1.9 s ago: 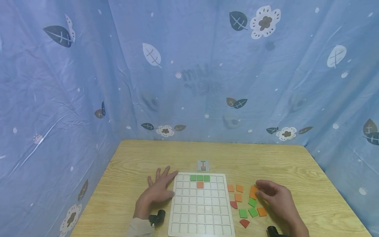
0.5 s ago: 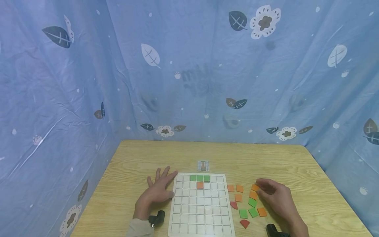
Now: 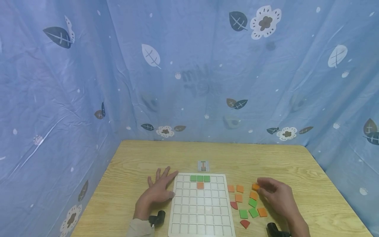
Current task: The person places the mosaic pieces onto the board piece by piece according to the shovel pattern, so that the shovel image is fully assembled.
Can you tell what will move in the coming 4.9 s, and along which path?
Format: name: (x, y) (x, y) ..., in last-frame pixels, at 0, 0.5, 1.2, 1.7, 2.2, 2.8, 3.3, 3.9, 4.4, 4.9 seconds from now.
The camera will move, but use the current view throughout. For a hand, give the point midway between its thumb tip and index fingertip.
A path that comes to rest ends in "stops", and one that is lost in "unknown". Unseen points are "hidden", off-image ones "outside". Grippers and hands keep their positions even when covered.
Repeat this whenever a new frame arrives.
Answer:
orange square tile: (256, 187) (249, 180) (225, 178) (213, 182) (205, 188) (201, 192) stops
right hand: (259, 186) (253, 179) (228, 177) (216, 182) (208, 188) (202, 192) (202, 192) (200, 192) (213, 185) (242, 187)

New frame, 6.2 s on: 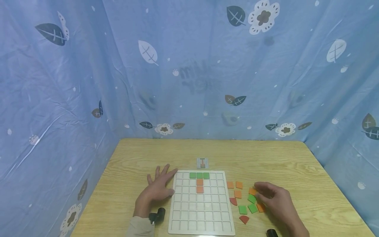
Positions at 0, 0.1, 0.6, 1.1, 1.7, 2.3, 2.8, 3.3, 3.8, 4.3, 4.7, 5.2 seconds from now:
orange square tile: (252, 192) (252, 192) (254, 189) (254, 189) (250, 185) (231, 184) (215, 186) (204, 193) (201, 197) stops
right hand: (256, 191) (256, 191) (256, 190) (257, 190) (253, 185) (234, 184) (218, 187) (208, 193) (203, 198) (202, 198) (202, 198) (211, 196)

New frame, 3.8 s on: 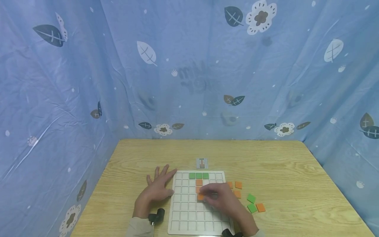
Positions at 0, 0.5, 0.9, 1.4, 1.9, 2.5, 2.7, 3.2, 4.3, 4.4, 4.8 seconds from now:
orange square tile: (261, 207) (261, 207) (261, 207) (261, 207) (261, 207) (261, 207) (261, 207) (261, 208) (255, 201) (251, 201) (231, 198)
right hand: (202, 198) (202, 198) (202, 198) (210, 196) (237, 197) (258, 202) (259, 205) (263, 209) (258, 202) (253, 201) (233, 199)

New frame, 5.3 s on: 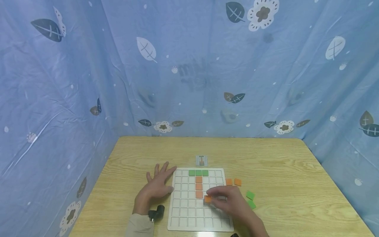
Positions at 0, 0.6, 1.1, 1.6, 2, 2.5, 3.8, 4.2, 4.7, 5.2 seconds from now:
orange square tile: (208, 199) (200, 202) stops
right hand: (210, 200) (201, 203) (199, 204) (200, 202) (215, 187) (235, 176) (241, 181) stops

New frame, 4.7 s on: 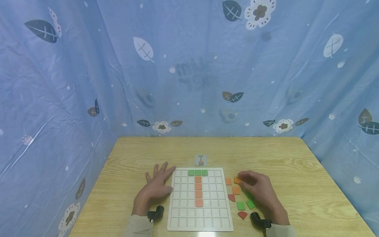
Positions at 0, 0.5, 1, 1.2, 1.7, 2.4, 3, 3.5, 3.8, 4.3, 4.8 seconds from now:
orange square tile: (237, 180) (238, 180) (229, 185) (223, 187) (210, 191) (195, 198) (191, 203) stops
right hand: (240, 180) (241, 180) (232, 186) (226, 188) (213, 191) (198, 200) (192, 203) (191, 203) (197, 196) (225, 179) (246, 178)

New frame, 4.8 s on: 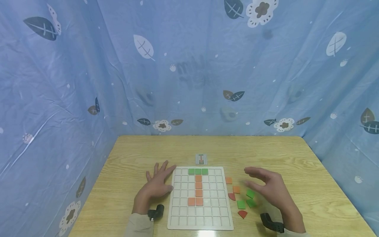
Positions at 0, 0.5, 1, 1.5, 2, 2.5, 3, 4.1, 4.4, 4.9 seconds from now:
orange square tile: (236, 190) (236, 190) (236, 190) (237, 190) (236, 189) (238, 187) (230, 189) (209, 199) (207, 201) (206, 202)
right hand: (246, 177) (242, 185) (239, 189) (239, 190) (239, 190) (240, 188) (233, 189) (212, 200) (210, 202) (208, 202)

